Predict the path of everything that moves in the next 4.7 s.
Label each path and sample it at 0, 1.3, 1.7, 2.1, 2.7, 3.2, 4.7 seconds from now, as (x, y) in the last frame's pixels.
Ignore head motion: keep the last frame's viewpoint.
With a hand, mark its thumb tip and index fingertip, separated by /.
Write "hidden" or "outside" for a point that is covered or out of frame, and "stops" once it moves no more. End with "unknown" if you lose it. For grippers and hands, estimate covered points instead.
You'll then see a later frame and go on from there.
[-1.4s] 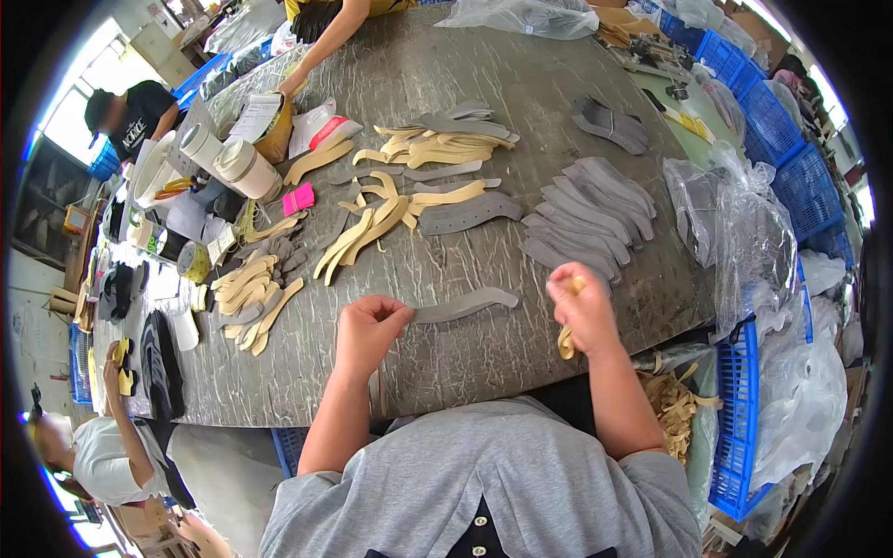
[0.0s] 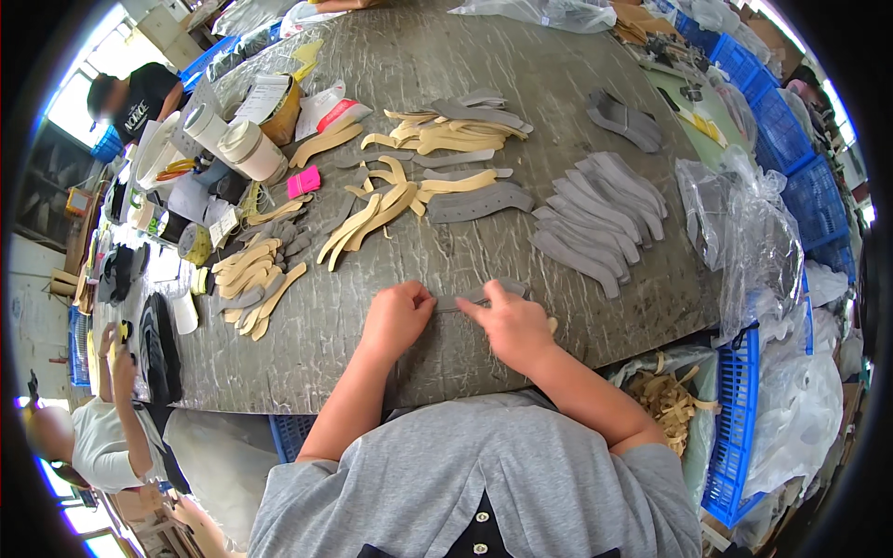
crumpled tan backing paper: (550, 325) (532, 294) (508, 318) (474, 350) (488, 356) (577, 294) (517, 302)
curved gray strip: hidden hidden hidden hidden (445, 351) (465, 306) (467, 301)
left hand: (430, 301)/(423, 300) (378, 290)/(394, 286) (496, 362)/(475, 277) (495, 393)/(484, 287) (444, 294)/(463, 286) (400, 316)/(396, 315) (423, 312)/(416, 313)
right hand: (488, 317)/(465, 304) (473, 284)/(457, 248) (452, 354)/(453, 342) (448, 367)/(454, 354) (461, 330)/(458, 333) (612, 241)/(608, 256) (517, 302)/(507, 288)

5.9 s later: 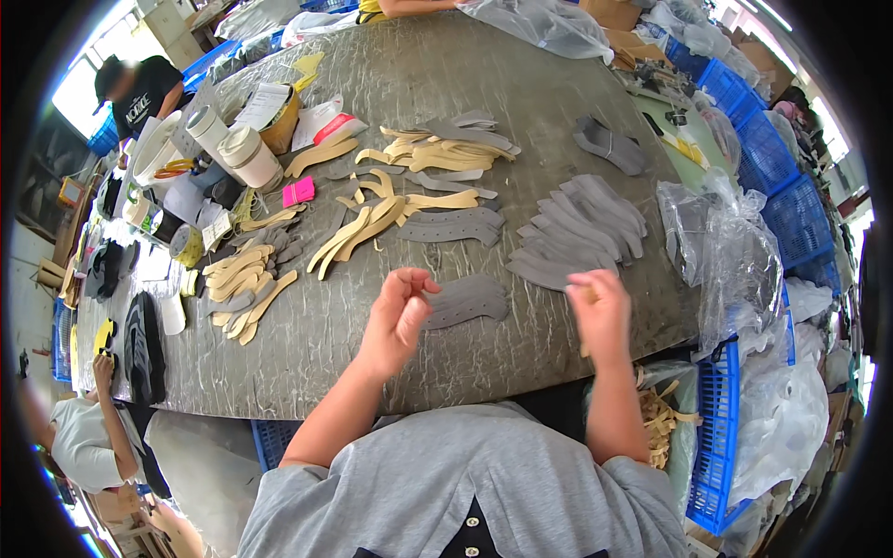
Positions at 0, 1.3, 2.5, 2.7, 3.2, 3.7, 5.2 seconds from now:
crumpled tan backing paper: (587, 314) (516, 314) (514, 312) (508, 307) (479, 333) (564, 325) (546, 313)
curved gray strip: hidden hidden hidden hidden hidden (505, 293) (454, 321)
left hand: (423, 295)/(427, 278) (429, 320)/(424, 314) (408, 320)/(402, 320) (408, 320)/(402, 322) (409, 319)/(403, 320) (427, 312)/(418, 285) (412, 329)/(408, 324)
right hand: (573, 288)/(576, 278) (532, 274)/(517, 272) (501, 303)/(511, 299) (500, 302)/(508, 297) (487, 329)/(462, 312) (546, 302)/(547, 288) (571, 267)/(560, 277)

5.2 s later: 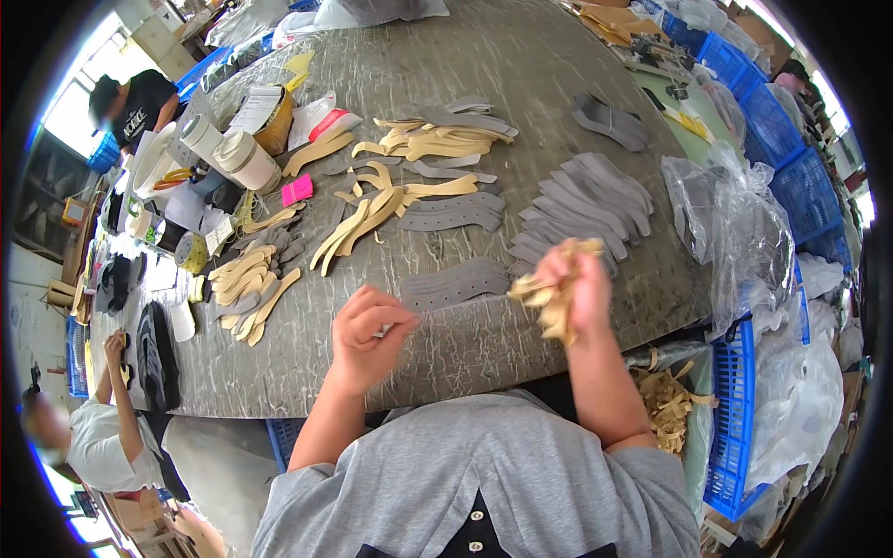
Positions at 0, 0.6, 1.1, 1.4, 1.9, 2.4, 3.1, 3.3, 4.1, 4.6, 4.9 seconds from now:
crumpled tan backing paper: (553, 297) (528, 292) (520, 288) (509, 290) (509, 287) (536, 309) (516, 325) (511, 328) (500, 318) (486, 317) (481, 317)
curved gray strip: (458, 310) (460, 293) (461, 293) (458, 290) (460, 286) hidden hidden hidden hidden hidden hidden
curved gray strip: hidden hidden hidden hidden hidden (460, 299) (477, 320) (474, 329) (452, 336) (447, 343) (446, 341)
left hand: (415, 320)/(411, 316) (411, 306)/(408, 306) (415, 304)/(409, 302) (415, 303)/(409, 302) (416, 303)/(410, 303) (410, 314)/(408, 312) (467, 328)/(467, 315) (464, 341)/(464, 329) (435, 335)/(433, 331) (437, 353)/(442, 337) (446, 399)/(449, 379)
right hand: (576, 249)/(565, 260) (508, 284)/(514, 280) (509, 282)/(515, 275) (503, 286)/(499, 276) (509, 285)/(499, 269) (507, 288)/(508, 286) (485, 314)/(485, 316) (478, 323)/(481, 327) (481, 315)/(488, 311) (465, 318)/(475, 317) (463, 316)/(474, 316)

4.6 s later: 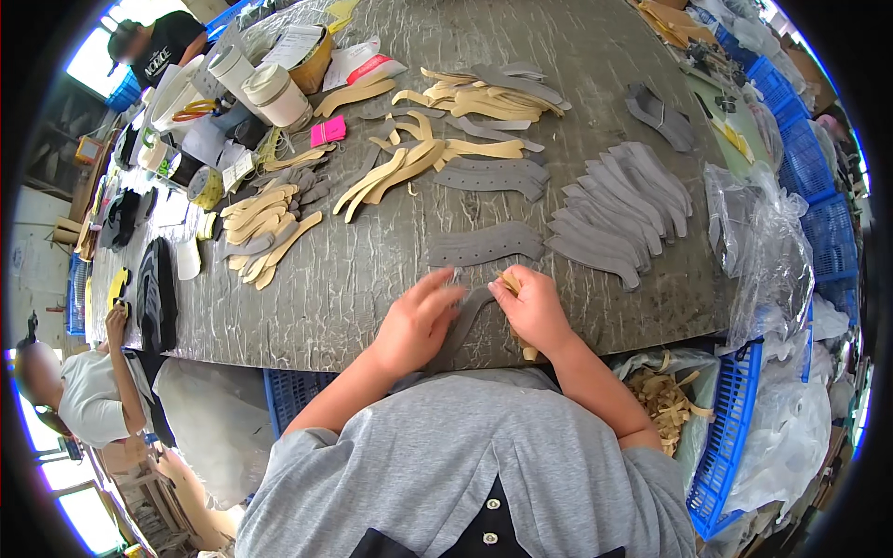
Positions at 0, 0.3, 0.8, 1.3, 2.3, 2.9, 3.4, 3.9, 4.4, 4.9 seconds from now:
crumpled tan backing paper: (513, 289) (508, 288) (509, 287) (514, 290) (532, 278) (566, 283) (623, 223) hidden hidden hidden
stack of perforated gray strips: (491, 176) (491, 176) (491, 176) (491, 176) (491, 176) (491, 176) (498, 175) (502, 237) (495, 211) (495, 211)
curved gray strip: (469, 310) (468, 307) (475, 302) (481, 296) (496, 295) (519, 284) hidden hidden hidden hidden
left hand: (459, 320)/(467, 303) (459, 369)/(467, 348) (466, 364)/(467, 331) (474, 361)/(465, 336) (479, 348)/(481, 318) (478, 309)/(480, 278) (514, 233)/(514, 194) (506, 262)/(497, 224) (490, 170)/(491, 162) (444, 233)/(441, 223)
right hand: (492, 287)/(502, 287) (490, 284)/(501, 286) (493, 287)/(505, 286) (498, 284)/(506, 289) (518, 285)/(536, 268) (559, 285)/(568, 282) (623, 222)/(626, 219) (662, 400)/(675, 397) (626, 322)/(633, 310) (496, 311)/(494, 266)

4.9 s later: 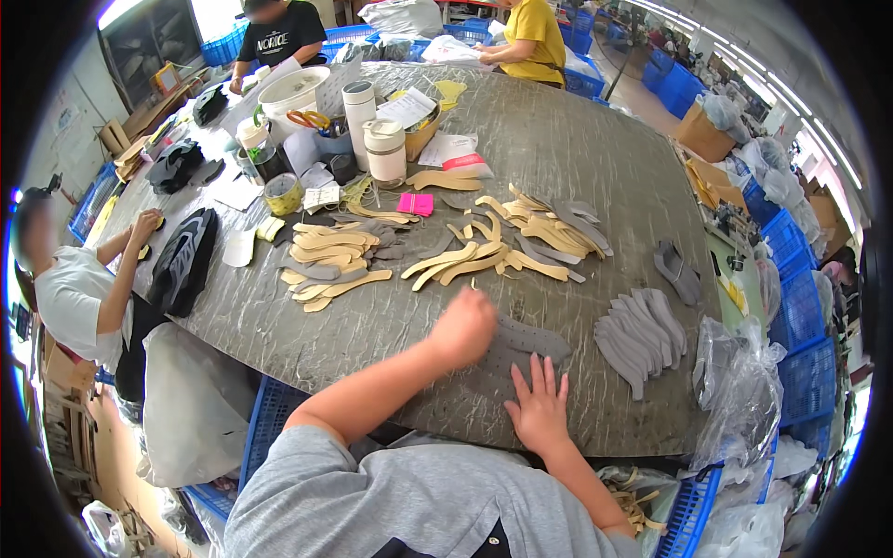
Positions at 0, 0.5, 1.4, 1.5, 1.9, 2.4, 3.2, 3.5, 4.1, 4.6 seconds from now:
bundle of tan-backed strips: (453, 262) (466, 273) (490, 341) (494, 344) (513, 371) (535, 368) (540, 378) (506, 394) (490, 376) (489, 361)
left hand: (485, 326)/(484, 318) (467, 290)/(462, 278) (489, 321)/(494, 307) (492, 328)/(497, 315) (516, 346)/(519, 336) (500, 368)/(492, 365) (475, 328)/(479, 328) (493, 364)/(501, 358) (491, 316)/(500, 317) (523, 359)/(516, 357)
right hand: (506, 402)/(516, 365) (507, 359)/(510, 346) (508, 325)/(501, 315) (510, 333)/(502, 322) (529, 350)/(517, 341) (561, 349)/(551, 338) (553, 355)/(545, 343) (519, 367)/(498, 361) (526, 364)/(503, 361) (519, 375)/(528, 362)

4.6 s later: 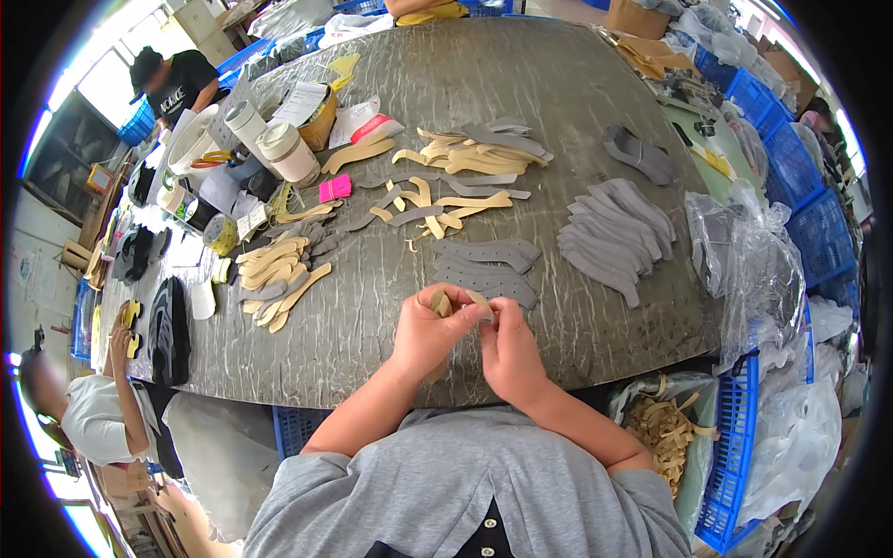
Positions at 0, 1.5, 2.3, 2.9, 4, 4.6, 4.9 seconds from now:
bundle of tan-backed strips: (440, 321) (420, 373) (417, 372) (378, 347) (401, 354) (363, 322) (342, 329)
curved gray strip: (483, 310) hidden (499, 403) (471, 355) (471, 369) (474, 332) (460, 338)
tan backing paper strip: hidden hidden hidden hidden hidden (536, 344) (651, 404)
left hand: (479, 306)/(472, 306) (485, 407)/(493, 400) (499, 402)/(501, 390) (450, 361)/(471, 337) (471, 364)/(487, 336) (425, 348)/(439, 331) (404, 327)/(407, 319)
right hand: (483, 323)/(488, 307) (522, 385)/(522, 382) (507, 401)/(504, 404) (483, 340)/(477, 346) (489, 337)/(485, 340) (578, 316)/(575, 321) (652, 381)/(651, 383)

